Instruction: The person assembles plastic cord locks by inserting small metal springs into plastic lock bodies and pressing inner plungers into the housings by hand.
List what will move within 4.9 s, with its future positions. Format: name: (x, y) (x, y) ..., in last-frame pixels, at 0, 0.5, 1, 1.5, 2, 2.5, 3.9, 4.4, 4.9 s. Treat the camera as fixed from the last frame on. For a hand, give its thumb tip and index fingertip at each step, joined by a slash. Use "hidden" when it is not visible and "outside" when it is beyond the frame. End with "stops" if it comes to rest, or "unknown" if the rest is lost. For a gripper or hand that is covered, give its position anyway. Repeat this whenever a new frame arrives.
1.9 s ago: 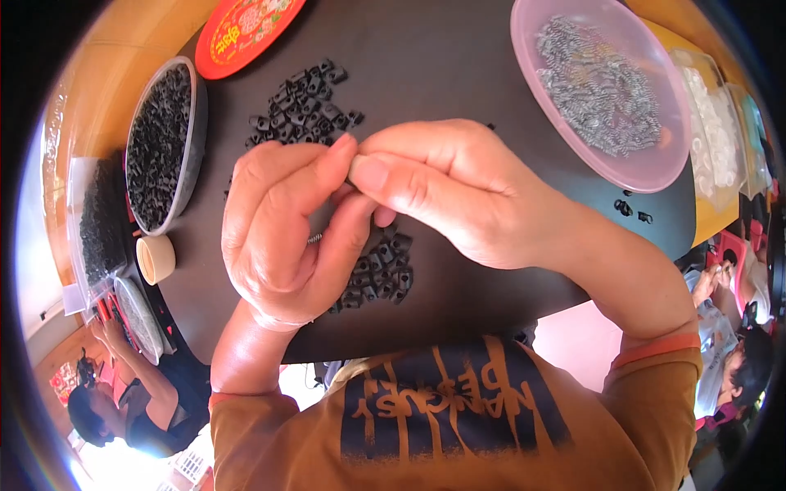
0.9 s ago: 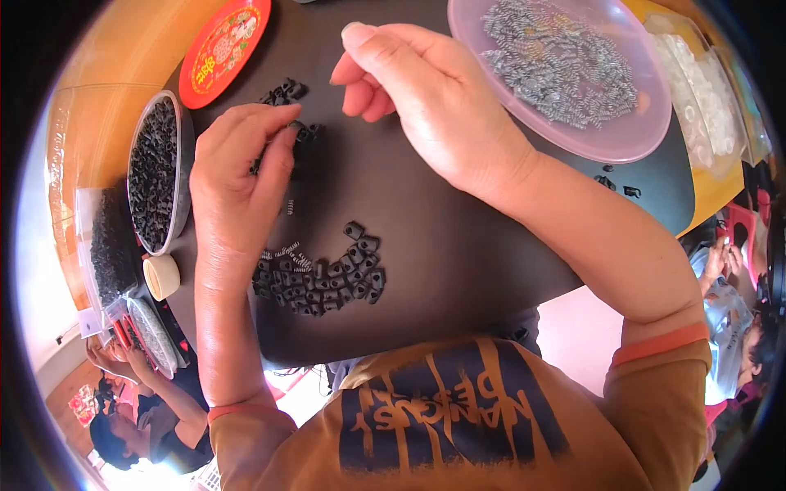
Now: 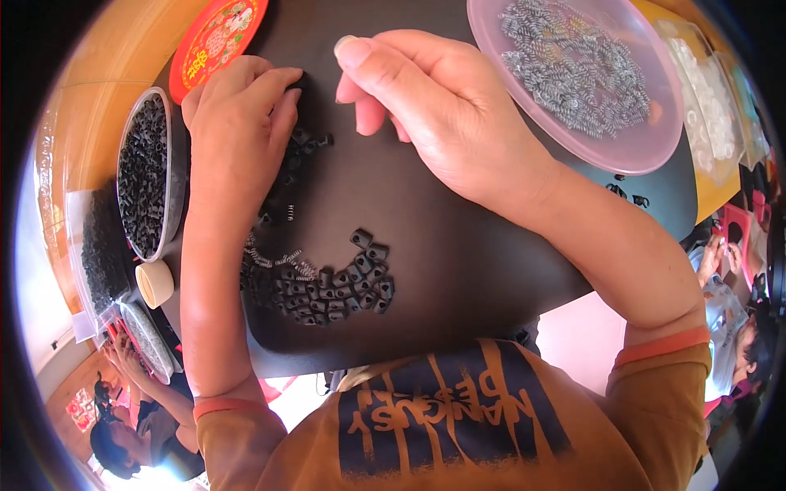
black cord lock housing: hidden (306, 147) (319, 134) (323, 154) (318, 199) (320, 214) (323, 232) (317, 194) (324, 199)
small metal spring: (291, 212) (291, 212) (291, 212) (301, 205) (306, 214) (309, 223) (311, 236) (306, 198) (313, 202)
black cord lock plunger: hidden hidden hidden hidden hidden hidden hidden (302, 163) (307, 202)
left hand: (289, 95)/(293, 76) (298, 164)/(292, 133) (250, 195)/(243, 166) (294, 214)/(287, 210) (296, 225)/(285, 216) (304, 231)/(297, 221) (313, 155)/(319, 129) (294, 183)/(292, 162) (296, 226)/(300, 197)
right hand: (349, 49)/(365, 105) (320, 169)/(327, 135) (344, 141)/(340, 119) (348, 166)/(339, 142) (341, 209)/(319, 177) (346, 225)/(325, 202) (332, 253)/(351, 235) (327, 223)/(325, 204) (327, 225)/(344, 211)

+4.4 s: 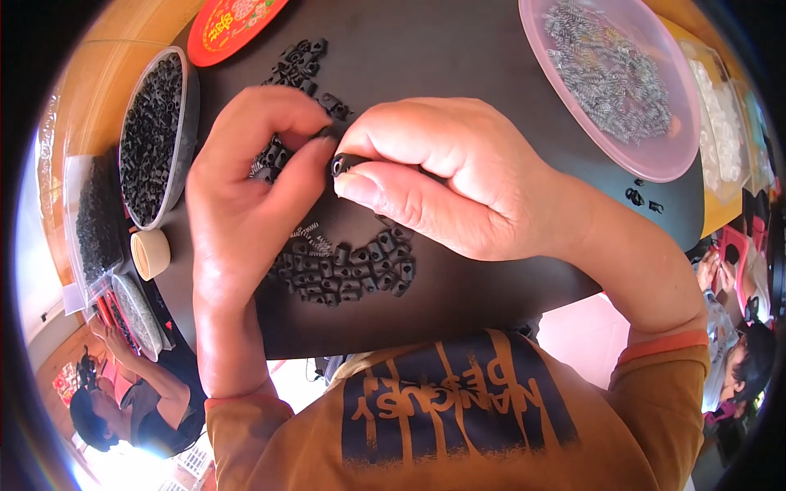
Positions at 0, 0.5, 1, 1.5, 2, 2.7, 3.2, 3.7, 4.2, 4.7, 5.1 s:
black cord lock housing: (348, 163) (354, 169) (350, 170) (349, 174) (352, 171) (353, 188) (350, 186) (325, 199) (324, 201) (328, 196) (340, 184)
black cord lock plunger: (328, 133) (333, 171) (332, 173) (326, 169) (314, 163) (331, 179) (329, 176) (309, 199) (304, 198) (313, 193) (331, 183)
left hand: (316, 153)/(319, 130) (319, 195)/(328, 165) (313, 183)/(329, 144) (310, 175)/(329, 143) (300, 176)/(303, 132) (312, 196)/(320, 164) (318, 191)/(317, 155) (293, 209)/(291, 186) (291, 215)/(288, 189) (301, 205)/(296, 187) (327, 202)/(322, 173)
right hand: (356, 194)/(353, 174) (357, 195)/(372, 184) (358, 201)/(356, 182) (358, 200)/(351, 181) (360, 205)/(362, 189) (356, 220)/(380, 206) (359, 223)/(373, 213) (330, 232)/(346, 225) (328, 234)/(343, 208) (330, 232)/(348, 205) (347, 221)/(357, 202)

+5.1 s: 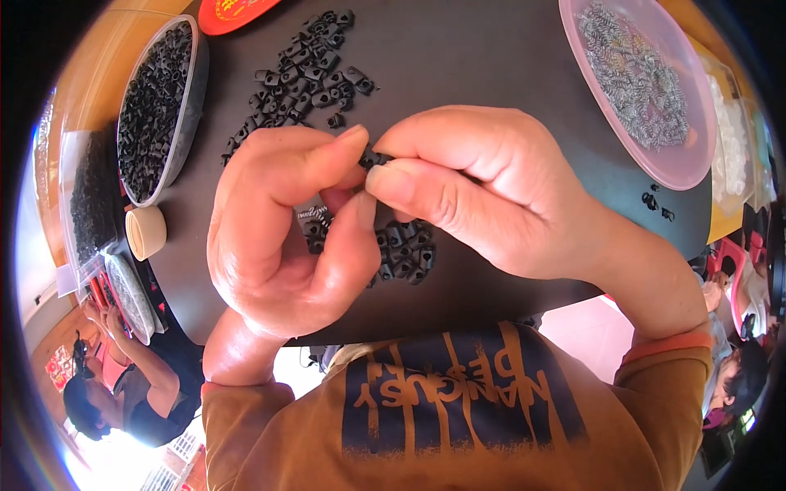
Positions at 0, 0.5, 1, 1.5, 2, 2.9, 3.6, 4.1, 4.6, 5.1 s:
black cord lock plunger: (367, 158) (369, 141) (370, 150) hidden hidden hidden hidden hidden hidden hidden
left hand: (359, 180)/(363, 146) (389, 179)/(369, 126) (386, 179)/(361, 128) (375, 170)/(379, 136) unknown
right hand: (385, 202)/(392, 183) (400, 155)/(364, 188) (406, 160)/(363, 197) (391, 162)/(372, 202) (397, 57)/(382, 115) (705, 98)/outside (434, 360)/(425, 295) (381, 223)/(415, 182) (546, 196)/(577, 126) (393, 77)/(378, 61)

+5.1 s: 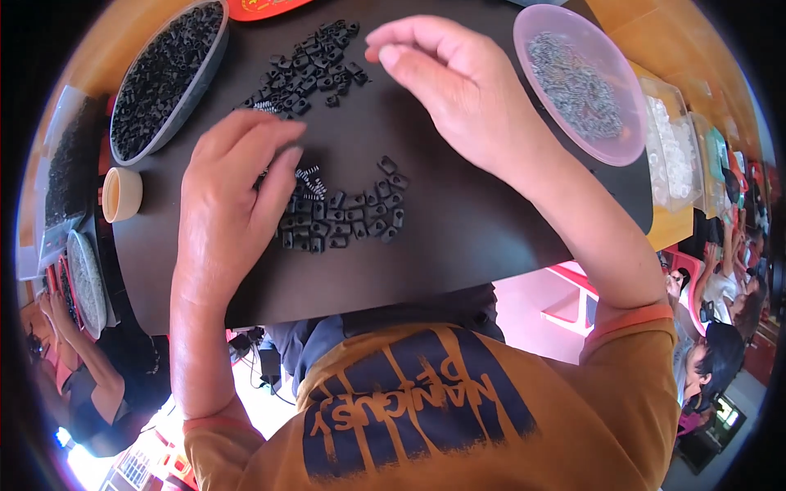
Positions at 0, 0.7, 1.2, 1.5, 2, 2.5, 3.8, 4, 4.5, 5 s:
black cord lock housing: hidden hidden (326, 89) (342, 87) (360, 94) (382, 68) (364, 125) (366, 129) (362, 144) (394, 58)
left hand: (283, 157)/(289, 135) (288, 99)/(302, 76) (310, 101)/(319, 81) (332, 99)/(331, 82) (290, 80)/(311, 76) (243, 142)/(251, 127) (329, 131)/(332, 109) (341, 131)/(336, 105) (350, 147)/(346, 115) (329, 118)/(325, 93)
right hand: (387, 61)/(376, 53) (377, 71)/(360, 52) (388, 67)/(369, 56) (377, 109)/(359, 62) (382, 104)/(371, 78) (399, 75)/(401, 49) (378, 143)/(369, 115) (379, 149)/(370, 119) (375, 163)/(371, 139) (392, 74)/(396, 67)

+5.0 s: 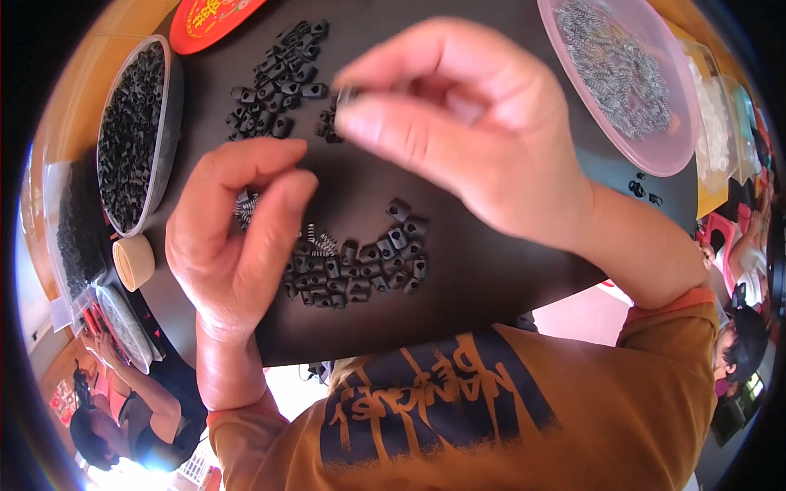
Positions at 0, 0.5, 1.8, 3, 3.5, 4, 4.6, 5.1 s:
black cord lock housing: (351, 95) (367, 16) (323, 174) (323, 159) (318, 163) (334, 157) (327, 157) (323, 150)
black cord lock plunger: hidden hidden (304, 168) (308, 157) (301, 159) (323, 151) (318, 145) (318, 140)
left hand: (298, 181)/(283, 153) (344, 111)/(354, 93) (291, 177)/(293, 142) (281, 163)/(290, 137) (275, 158)/(286, 130) (304, 166)/(311, 140) (342, 180)/(312, 112) (334, 176)/(314, 121)
right hand: (353, 124)/(359, 104) (379, 31)/(378, 24) (331, 204)/(337, 179) (344, 174)/(325, 154) (336, 176)/(345, 173) (344, 174)/(355, 168) (351, 147)/(342, 162) (344, 138)/(329, 139)

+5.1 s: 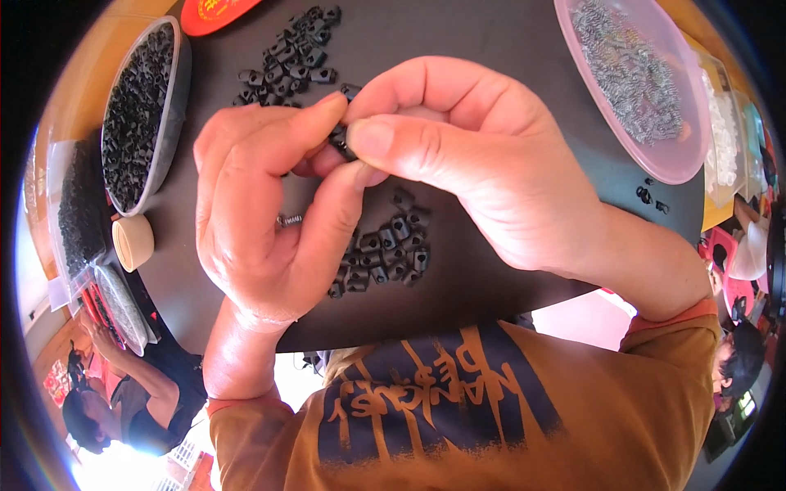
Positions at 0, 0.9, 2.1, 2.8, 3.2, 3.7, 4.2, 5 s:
black cord lock housing: hidden hidden (330, 172) hidden hidden (364, 67) (375, 61) (366, 70)
right hand: (367, 132)/(349, 131) (428, 2)/(402, 16) (353, 187)/(368, 166) (398, 72)/(383, 89) (402, 80)/(384, 102) (393, 83)/(370, 95) (404, 65)/(376, 86) (391, 84)/(369, 101)

